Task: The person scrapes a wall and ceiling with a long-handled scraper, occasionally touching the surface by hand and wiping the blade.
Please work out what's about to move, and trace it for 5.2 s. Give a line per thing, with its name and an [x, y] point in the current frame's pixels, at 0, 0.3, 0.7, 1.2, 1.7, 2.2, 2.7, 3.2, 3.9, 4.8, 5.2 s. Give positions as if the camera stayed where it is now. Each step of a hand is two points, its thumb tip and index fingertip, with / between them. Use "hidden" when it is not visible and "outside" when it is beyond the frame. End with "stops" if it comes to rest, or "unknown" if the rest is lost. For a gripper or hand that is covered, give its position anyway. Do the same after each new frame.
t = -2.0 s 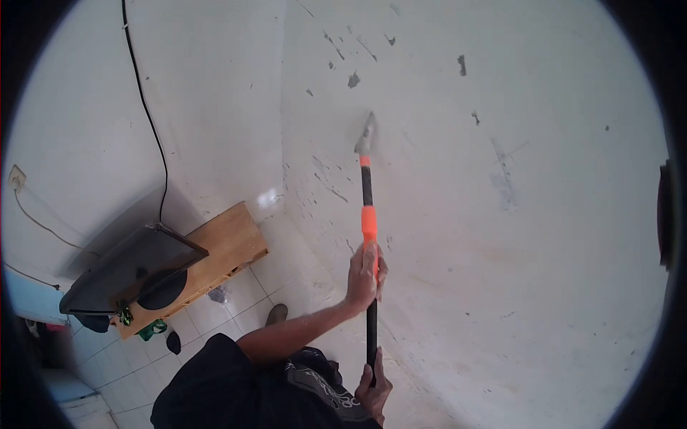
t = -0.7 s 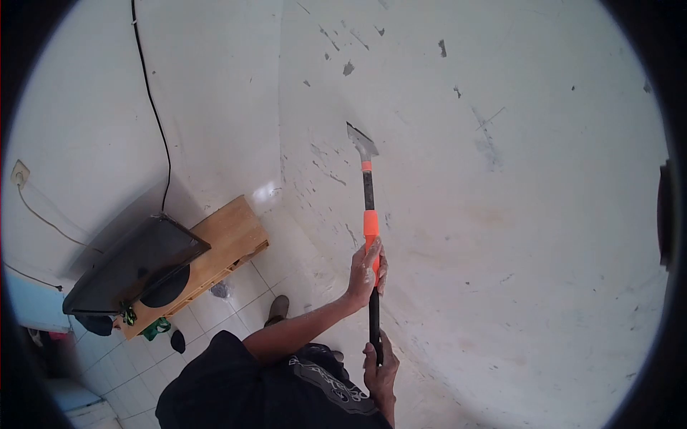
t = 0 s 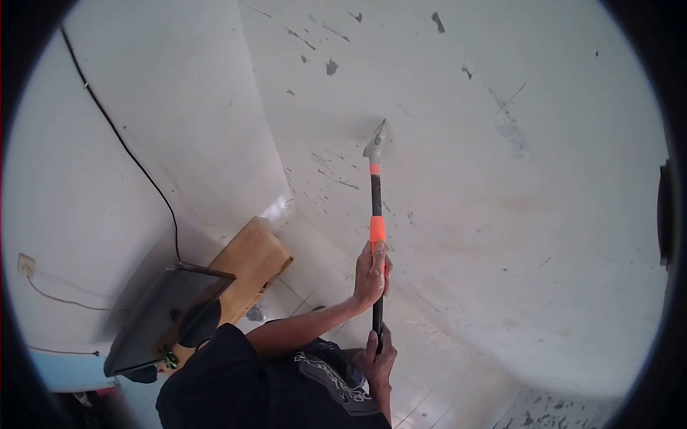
orange and black long-handled scraper: [378, 232] [379, 236] [380, 236] [376, 235] [387, 244] [379, 245] [381, 242] [378, 229] [390, 230] [390, 243] [396, 247]
left hand: [379, 243]/[387, 253] [382, 244]/[387, 255] [387, 245]/[390, 255] [381, 244]/[385, 255] [394, 251]/[399, 263] [388, 253]/[393, 266] [387, 252]/[393, 265] [381, 242]/[390, 255] [394, 240]/[405, 252] [394, 253]/[400, 268] [400, 257]/[406, 271]
right hand: [374, 334]/[380, 326] [375, 326]/[380, 321] [383, 323]/[390, 317] [377, 324]/[386, 317] [390, 325]/[398, 319] [382, 336]/[390, 323] [388, 319]/[389, 315] [392, 300]/[392, 286] [407, 298]/[407, 286] [395, 308]/[395, 299] [401, 310]/[405, 296]

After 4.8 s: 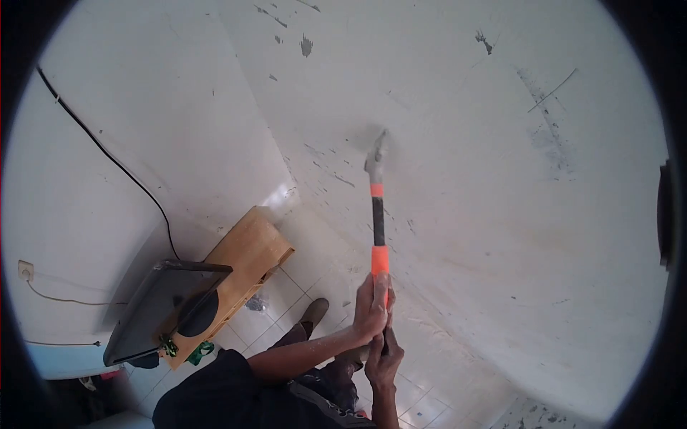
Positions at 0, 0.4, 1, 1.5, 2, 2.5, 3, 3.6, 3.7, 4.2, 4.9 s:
orange and black long-handled scraper: [380, 258] [387, 262] [346, 205] [362, 236] [357, 225] [376, 244] [353, 221] [347, 205] [328, 188] [301, 158] [375, 327]
left hand: [381, 273]/[388, 289] [389, 278]/[396, 293] [351, 222]/[363, 246] [363, 251]/[370, 268] [360, 242]/[369, 261] [377, 258]/[385, 277] [358, 238]/[365, 259] [353, 219]/[362, 243] [337, 199]/[349, 225] [312, 166]/[328, 189] [310, 112]/[285, 92]
right hand: [380, 332]/[382, 320] [388, 333]/[395, 316] [364, 293]/[370, 277] [365, 318]/[369, 309] [364, 312]/[368, 299] [378, 323]/[382, 309] [353, 307]/[358, 296] [364, 292]/[374, 273] [351, 282]/[362, 263] [327, 245]/[335, 231] [366, 376]/[369, 373]

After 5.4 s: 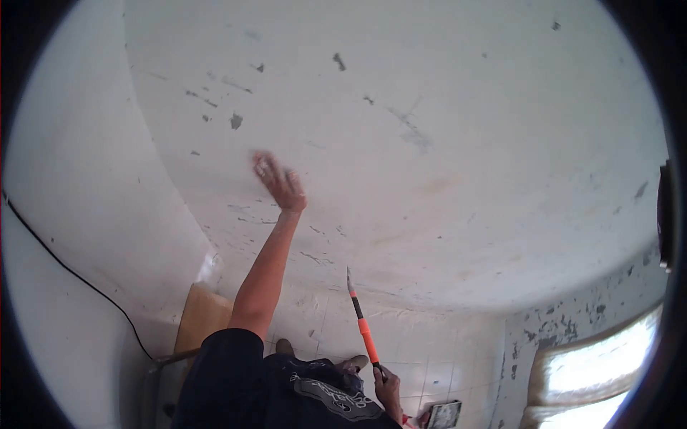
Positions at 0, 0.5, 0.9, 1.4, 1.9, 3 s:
orange and black long-handled scraper: [364, 327] [368, 333] [374, 334] [347, 309] [341, 265] [266, 217]
left hand: [293, 172]/[265, 153] [320, 160]/[279, 154] [290, 235]/[279, 225] [298, 281]/[301, 283] [342, 271]/[356, 269] [268, 217]/[281, 224]
right hand: [376, 370]/[378, 366] [378, 375]/[379, 372] [385, 374]/[385, 373] [369, 356]/[368, 353] [370, 322]/[367, 316] [318, 274]/[313, 254]

